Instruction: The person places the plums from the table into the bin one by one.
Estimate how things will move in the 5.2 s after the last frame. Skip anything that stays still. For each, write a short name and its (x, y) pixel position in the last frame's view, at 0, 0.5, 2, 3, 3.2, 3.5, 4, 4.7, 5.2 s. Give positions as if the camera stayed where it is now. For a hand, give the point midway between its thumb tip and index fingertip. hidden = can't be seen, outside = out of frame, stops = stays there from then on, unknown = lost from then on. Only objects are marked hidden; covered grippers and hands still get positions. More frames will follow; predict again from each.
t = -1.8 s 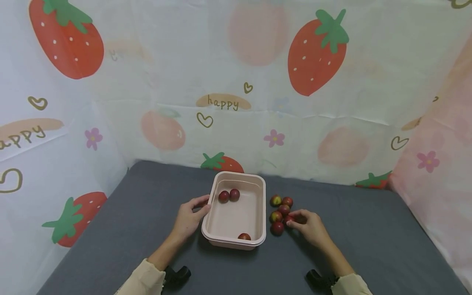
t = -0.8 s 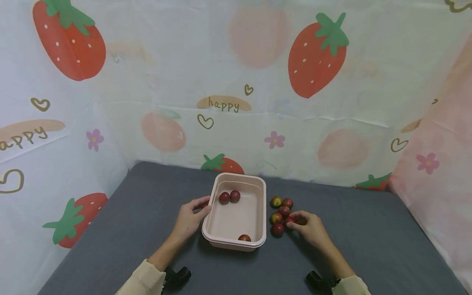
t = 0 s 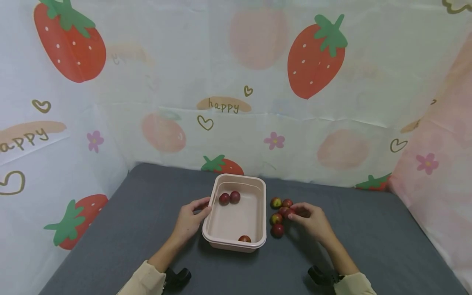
red and yellow plum: (290, 213) (287, 198) (256, 185) (253, 187) (253, 187) (240, 206) stops
right hand: (283, 207) (279, 194) (250, 181) (247, 183) (246, 183) (247, 183) (247, 183) (263, 178) (279, 188)

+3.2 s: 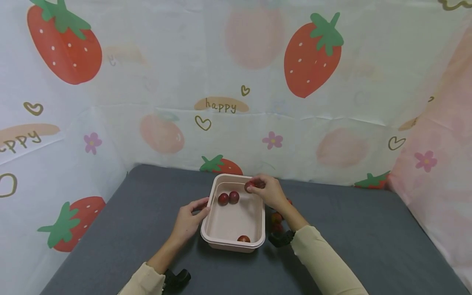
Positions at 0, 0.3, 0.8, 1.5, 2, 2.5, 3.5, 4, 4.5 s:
red and yellow plum: (249, 187) (236, 207) stops
right hand: (245, 183) (246, 183) (246, 183) (262, 177) (278, 188) (279, 195) (278, 196) (280, 194) (280, 192)

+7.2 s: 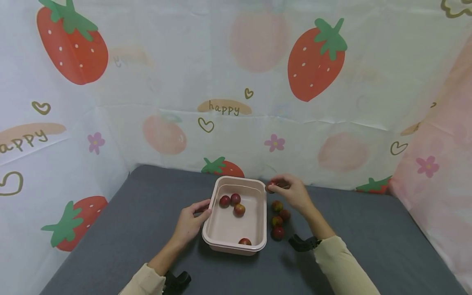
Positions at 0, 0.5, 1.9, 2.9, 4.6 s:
mottled red plum: (270, 188) (262, 188) (251, 192) (250, 211) (250, 211)
right hand: (264, 181) (257, 183) (245, 187) (246, 186) (278, 196)

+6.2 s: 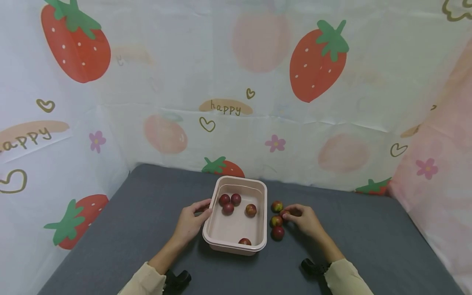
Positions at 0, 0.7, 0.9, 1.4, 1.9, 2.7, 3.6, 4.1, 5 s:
dark red plum: (285, 216) (285, 215) (285, 215) (287, 215) (290, 212) (288, 204) (281, 193) (277, 188) (267, 187)
right hand: (278, 208) (278, 208) (278, 208) (281, 206) (283, 204) (281, 198) (275, 187) (270, 183) (260, 183)

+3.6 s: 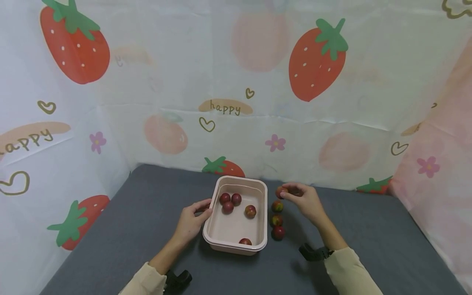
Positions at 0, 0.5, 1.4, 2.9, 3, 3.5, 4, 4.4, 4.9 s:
dark red plum: (280, 193) (276, 188) (264, 187) (253, 190) (253, 190) (246, 220) stops
right hand: (275, 187) (270, 183) (260, 182) (249, 185) (248, 185) (250, 185) (252, 181) (261, 179) (269, 186)

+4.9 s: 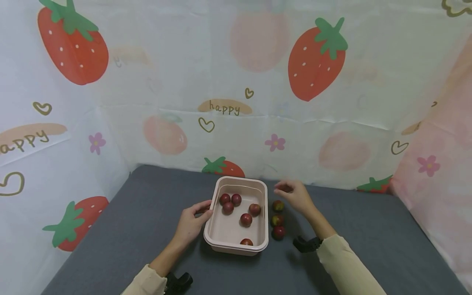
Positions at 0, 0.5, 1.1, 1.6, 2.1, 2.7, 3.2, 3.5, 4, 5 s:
yellow-green and red plum: (277, 206) (277, 206) (277, 206) (277, 206) (277, 206) (278, 206) (279, 204) (278, 200) (269, 199) (236, 211)
right hand: (269, 186) (272, 194) (271, 199) (271, 200) (271, 200) (271, 200) (272, 198) (271, 196) (264, 195) (231, 205)

